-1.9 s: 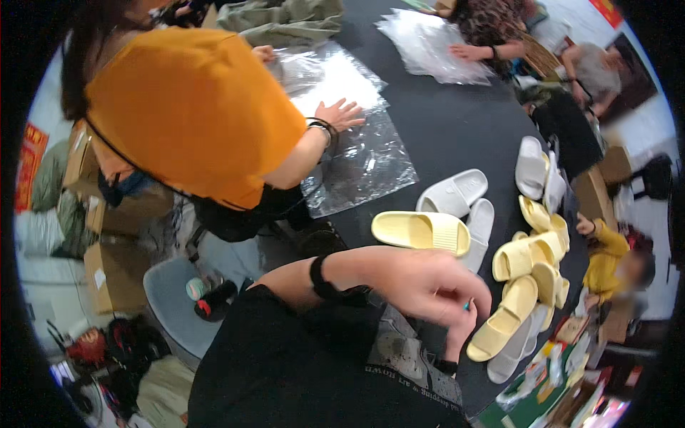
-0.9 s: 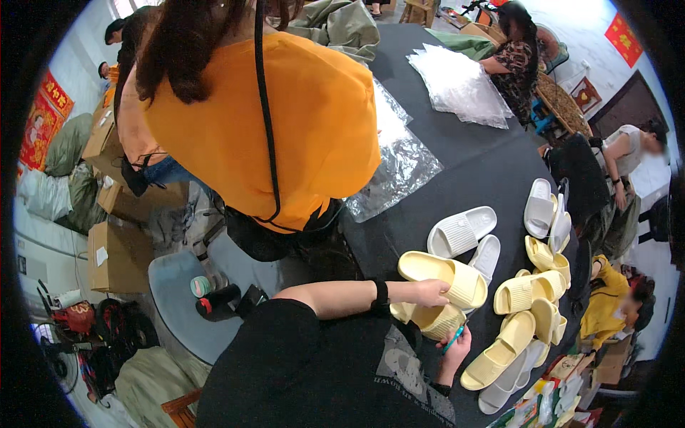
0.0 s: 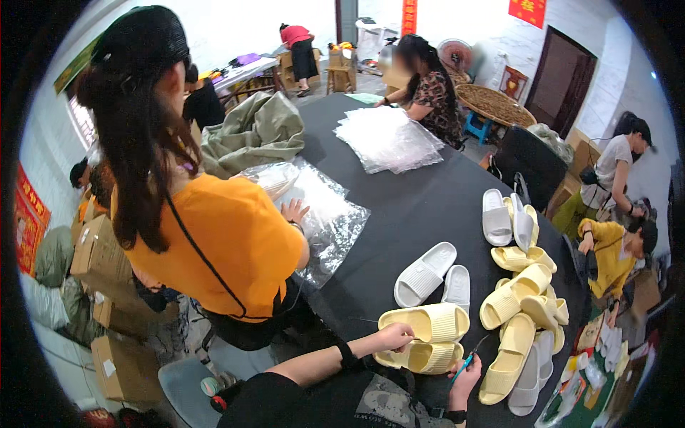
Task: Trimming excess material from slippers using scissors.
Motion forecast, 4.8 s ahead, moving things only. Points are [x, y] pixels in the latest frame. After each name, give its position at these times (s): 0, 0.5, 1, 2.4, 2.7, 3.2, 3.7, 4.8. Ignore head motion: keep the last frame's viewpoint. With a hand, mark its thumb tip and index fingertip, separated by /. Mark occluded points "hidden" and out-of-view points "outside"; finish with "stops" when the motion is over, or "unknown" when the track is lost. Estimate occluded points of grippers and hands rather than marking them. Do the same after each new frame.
teal-handled scissors: [467, 362] [465, 360] [463, 359] [451, 363] [451, 362] [449, 370] [449, 370] [456, 365]
left hand: [412, 337]/[412, 339] [416, 345]/[418, 340] [412, 336]/[415, 329] [421, 353]/[423, 346] [423, 346]/[425, 340] [412, 339]/[411, 331] [424, 345]/[425, 342] [422, 342]/[425, 340]
right hand: [461, 361]/[473, 353] [457, 361]/[469, 353] [457, 359]/[468, 351] [447, 363]/[458, 352] [446, 362]/[459, 353] [441, 369]/[455, 362] [445, 371]/[443, 366] [452, 364]/[447, 364]

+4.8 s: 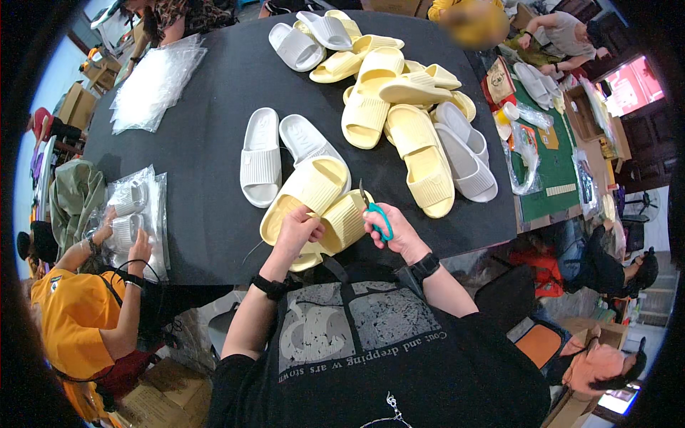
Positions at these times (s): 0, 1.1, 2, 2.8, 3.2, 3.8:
teal-handled scissors: [372, 210] [365, 210] [376, 231] [370, 206] [382, 202] [389, 200]
yellow slipper: [306, 195] [306, 195] [306, 195] [306, 195] [310, 193] [279, 181]
left hand: [319, 219]/[322, 212] [228, 311]/[226, 310] [325, 214]/[328, 214] [337, 216]/[340, 222] [281, 198]/[276, 192] [265, 209]/[261, 208]
right hand: [366, 214]/[363, 216] [361, 216]/[369, 198] [374, 243]/[378, 223] [365, 207]/[365, 191] [376, 209]/[379, 192] [382, 211]/[385, 192]

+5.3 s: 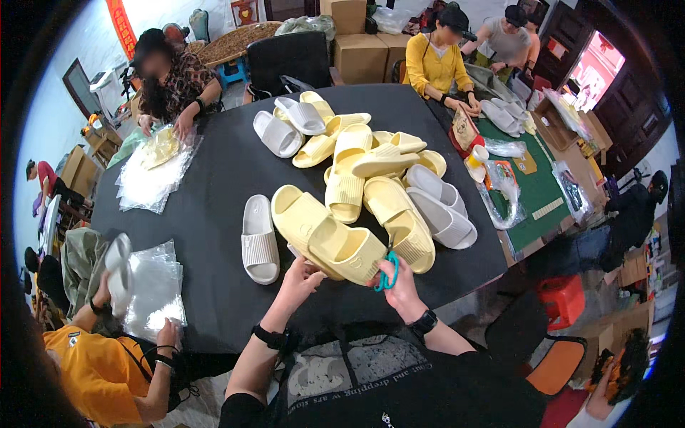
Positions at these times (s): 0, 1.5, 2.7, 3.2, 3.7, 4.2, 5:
teal-handled scissors: [391, 261] [446, 218] [435, 215] [383, 238] [335, 265] [307, 312] [299, 309]
yellow slipper: [308, 223] [416, 154] [417, 160] stops
yellow slipper: [349, 253] [428, 188] stops
grey slipper: hidden hidden [282, 133] [239, 231] [252, 261] stops
grey slipper: hidden hidden [284, 166] [215, 271] [202, 278] [217, 301] [222, 310]
left hand: [319, 273]/[312, 259] [291, 178]/[285, 169] [272, 152]/[276, 154] [254, 289]/[255, 287] [243, 266]/[246, 261] [251, 311]/[255, 310] [255, 319]/[261, 320]
right hand: [381, 261]/[378, 258] [436, 218]/[448, 210] [426, 215]/[435, 202] [374, 246]/[379, 228] [331, 283]/[326, 258] [310, 326]/[301, 313] [299, 321]/[294, 315]

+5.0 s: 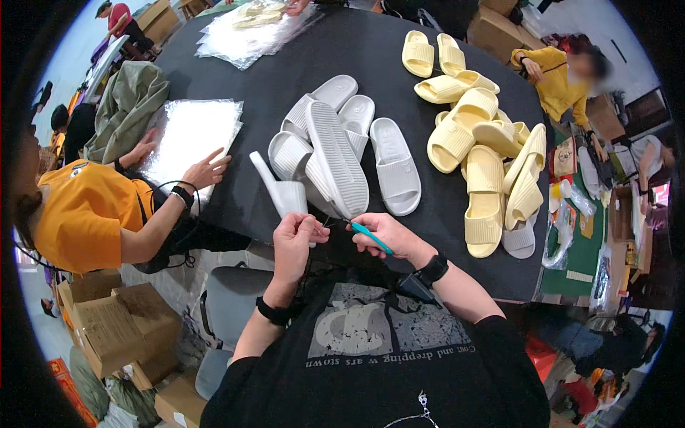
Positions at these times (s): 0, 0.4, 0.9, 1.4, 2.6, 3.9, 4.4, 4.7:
teal-handled scissors: [359, 229] [372, 211] [360, 208] [354, 205] [476, 198] [457, 219] [451, 221] [457, 206]
grey slipper: [298, 164] [298, 164] [298, 164] [298, 164] [356, 143] [335, 218] [344, 176] [315, 174]
grey slipper: [337, 157] [337, 157] [334, 155] [332, 154] [413, 178] [401, 233] [399, 210] [382, 187]
grey slipper: [280, 193] [262, 213] [291, 160] stops
left hand: [310, 218]/[315, 221] [294, 247]/[292, 248] [260, 250]/[262, 251] [290, 320]/[286, 323] [230, 209]/[235, 194] [311, 184]/[317, 175] [314, 161]/[327, 157] [282, 172]/[303, 166]
right hand: [354, 241]/[348, 232] [361, 224]/[371, 199] [349, 227]/[363, 189] [348, 216]/[355, 185] [463, 198]/[480, 177] [444, 230]/[449, 212] [440, 222]/[447, 208] [443, 208]/[452, 197]

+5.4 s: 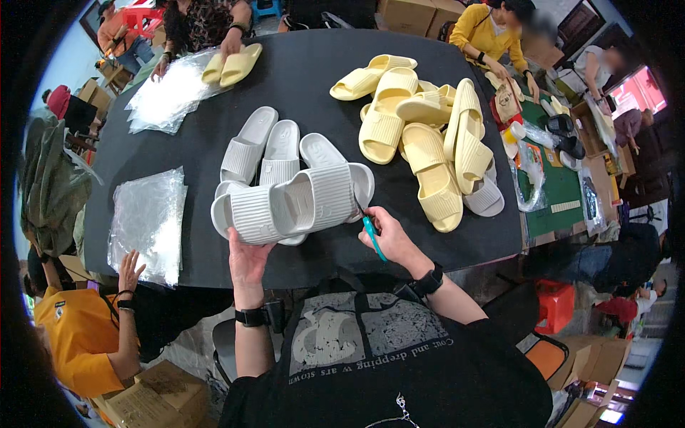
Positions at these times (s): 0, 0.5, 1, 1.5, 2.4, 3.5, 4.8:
teal-handled scissors: [367, 224] [369, 210] [337, 215] [366, 198] [366, 202] [375, 215] [357, 222]
grey slipper: [260, 213] [276, 214] [291, 215] [325, 209] [305, 198] [304, 182] [295, 182]
grey slipper: [330, 196] [334, 219] [324, 232] [330, 251] [334, 245] [340, 235] [335, 227]
left hand: [229, 228]/[246, 213] [245, 224]/[257, 211] [281, 225]/[283, 215] [299, 199]/[302, 189] [277, 191]/[291, 190] [304, 199]/[296, 192] [294, 192]/[280, 193]
right hand: [360, 236]/[364, 215] [367, 219]/[370, 196] [351, 226]/[340, 198] [380, 205]/[360, 180] [361, 211]/[360, 197] [364, 232]/[367, 201] [348, 237]/[352, 205]

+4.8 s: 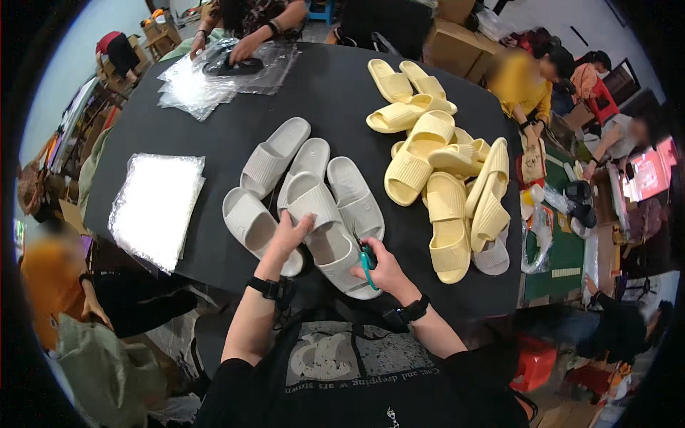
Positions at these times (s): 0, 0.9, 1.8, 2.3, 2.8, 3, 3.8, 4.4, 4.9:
teal-handled scissors: [365, 259] [368, 243] [415, 218] [423, 201] [459, 193] [469, 195] [333, 236] [326, 254] [335, 255]
grey slipper: [311, 205] [330, 187] [382, 159] [395, 151] [418, 141] [433, 145] [379, 191] stops
grey slipper: [355, 199] [355, 199] [410, 178] [418, 163] hidden hidden hidden hidden hidden
grey slipper: [342, 260] [348, 246] [386, 222] [395, 212] [428, 199] [443, 192] [418, 160] stops
grey slipper: [307, 163] [307, 163] [384, 133] [403, 120] [387, 146] [380, 150] stops
left hand: [308, 214]/[294, 210] [333, 203]/[318, 193] [376, 167]/[362, 160] [387, 150]/[378, 149] [383, 154]/[373, 154] [367, 187]/[368, 185] [224, 340]/[219, 320] [243, 360]/[249, 358] [230, 355]/[233, 361]
right hand: [353, 272]/[363, 241] [357, 257]/[369, 230] [397, 222]/[420, 203] [405, 203]/[429, 183] [439, 202]/[460, 182] [460, 193]/[475, 180] [318, 240]/[324, 218] [324, 264]/[319, 241] [338, 258]/[327, 238]

